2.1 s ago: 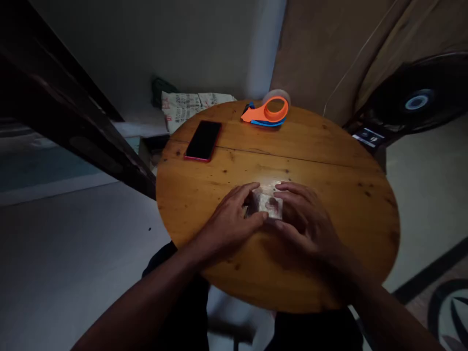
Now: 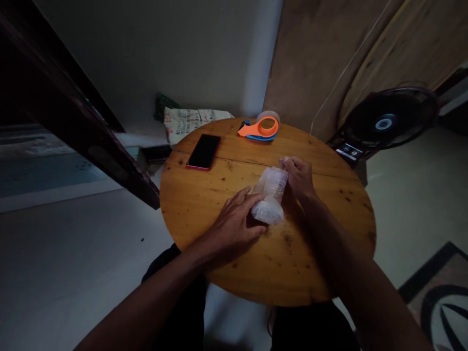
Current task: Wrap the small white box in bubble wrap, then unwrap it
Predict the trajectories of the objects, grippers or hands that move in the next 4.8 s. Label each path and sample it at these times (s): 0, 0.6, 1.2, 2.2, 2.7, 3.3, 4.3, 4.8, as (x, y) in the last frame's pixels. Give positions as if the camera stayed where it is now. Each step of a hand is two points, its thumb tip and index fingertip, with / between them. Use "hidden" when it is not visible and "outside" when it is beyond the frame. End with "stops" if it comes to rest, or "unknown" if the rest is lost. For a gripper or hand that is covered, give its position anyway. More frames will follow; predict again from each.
small white box: (266, 212) (267, 215) (268, 215) (269, 210) (269, 210) (269, 210) (283, 203) (326, 205)
bubble wrap sheet: (269, 195) (277, 203) (278, 202) (273, 199) (277, 200) (272, 210) (266, 212) (261, 214)
left hand: (262, 229)/(265, 198) (263, 228)/(273, 202) (265, 225)/(272, 201) (240, 199)/(245, 182) (255, 220)/(266, 212) (261, 208)/(265, 197) (276, 245)/(264, 194) (280, 248)/(266, 200)
right hand: (285, 157)/(284, 169) (282, 186)/(274, 191) (273, 194)/(273, 203) (290, 193)/(290, 194) (289, 187)/(290, 189) (291, 189)/(288, 188) (284, 212)/(288, 207) (317, 201)/(314, 187)

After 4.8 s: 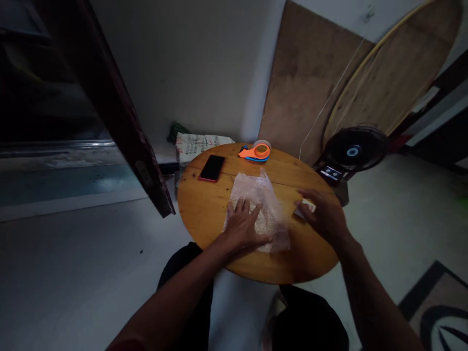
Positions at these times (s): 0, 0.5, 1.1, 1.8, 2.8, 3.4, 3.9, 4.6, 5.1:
small white box: (305, 209) (306, 209) (306, 209) (306, 209) (247, 203) (256, 210) (254, 209) (250, 211) (250, 211)
bubble wrap sheet: (257, 212) (253, 211) (253, 209) (252, 207) (241, 208) stops
left hand: (272, 241)/(260, 205) (256, 225)/(250, 199) (254, 227)/(247, 200) (266, 244)/(265, 217) (264, 242)/(265, 219) (240, 223)/(243, 201) (239, 223)/(245, 201) (239, 223)/(246, 201) (246, 218)/(249, 202)
right hand: (296, 203)/(294, 194) (268, 201)/(268, 196) (269, 201)/(268, 195) (275, 200)/(270, 195) (245, 201)/(244, 195) (257, 216)/(258, 200) (256, 218)/(255, 203) (261, 251)/(259, 240) (270, 227)/(268, 229)

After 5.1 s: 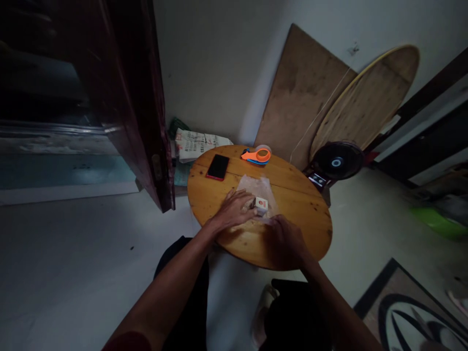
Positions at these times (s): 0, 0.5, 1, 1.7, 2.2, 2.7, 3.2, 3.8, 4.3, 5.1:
small white box: (261, 206) (261, 206) (260, 211) (262, 215) (262, 216) (261, 217) (258, 215) (257, 216) (255, 215) (262, 218)
bubble wrap sheet: (257, 200) (257, 201) (261, 208) (265, 209) (265, 210) (264, 212) (259, 209) (258, 207) (258, 207) (269, 207)
left hand: (255, 213)/(257, 199) (257, 218)/(256, 218) (254, 214)/(255, 215) (256, 212)/(258, 213) (257, 213)/(259, 212) (257, 211)/(260, 205) (246, 197)/(245, 195) (243, 206)/(233, 201) (238, 205)/(235, 207) (254, 212)/(255, 215)
right hand: (275, 222)/(272, 224) (275, 213)/(271, 214) (265, 215)/(263, 213) (274, 217)/(269, 221) (268, 219)/(267, 220) (269, 219)/(269, 217) (261, 219)/(258, 217) (259, 223)/(255, 215) (259, 223)/(252, 214) (263, 229)/(259, 218)

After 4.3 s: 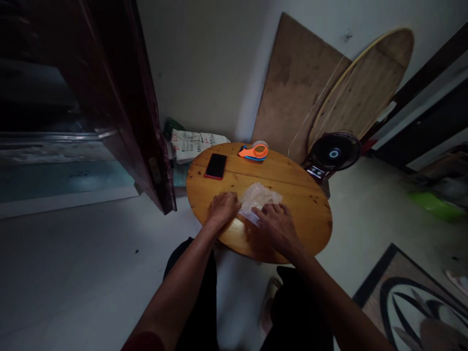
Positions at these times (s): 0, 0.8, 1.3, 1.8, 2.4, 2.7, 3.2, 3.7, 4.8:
small white box: (256, 212) (262, 215) (263, 216) (266, 217) stops
bubble wrap sheet: (258, 204) (267, 203) (266, 204) (270, 211) (268, 209) stops
left hand: (238, 203)/(236, 205) (255, 209)/(256, 212) (259, 221)/(263, 224) (259, 222)/(263, 225) (263, 224)/(266, 225) (263, 224)/(266, 225) (263, 225)/(266, 225) (263, 227)/(273, 221) (266, 227)/(272, 221)
right hand: (260, 220)/(253, 211) (264, 225)/(259, 214) (268, 223)/(261, 211) (282, 222)/(283, 208) (276, 211)/(284, 204) (274, 210)/(279, 204) (278, 213)/(278, 205) (274, 211)/(279, 206) (280, 214)/(282, 209)

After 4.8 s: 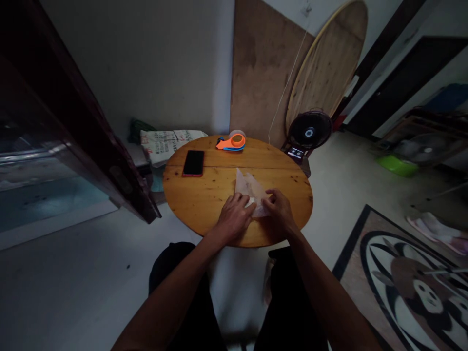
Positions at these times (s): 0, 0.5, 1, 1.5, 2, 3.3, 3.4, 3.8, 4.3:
left hand: (251, 215)/(256, 208) (247, 214)/(255, 204) (246, 213)/(251, 211) (245, 208)/(245, 202) (245, 208)/(247, 205) (248, 211)/(251, 205) stops
right hand: (264, 200)/(265, 194) (253, 193)/(254, 187) (250, 196)/(251, 188) (255, 203)/(252, 188) (256, 208)/(252, 185) (251, 185)/(246, 183) (248, 186)/(243, 183) (260, 182)/(263, 176) unknown

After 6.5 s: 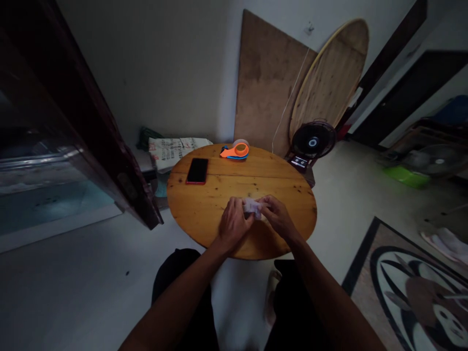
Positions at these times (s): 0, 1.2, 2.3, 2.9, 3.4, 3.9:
left hand: (251, 213)/(246, 207) (233, 219)/(243, 198) (243, 216)/(247, 213) (247, 204)/(247, 201) (245, 201)/(246, 195) (245, 200)/(245, 199)
right hand: (259, 206)/(259, 207) (259, 218)/(252, 216) (259, 217)/(253, 216) (251, 214)/(252, 202) (250, 202)/(247, 196) (250, 203)/(246, 199)

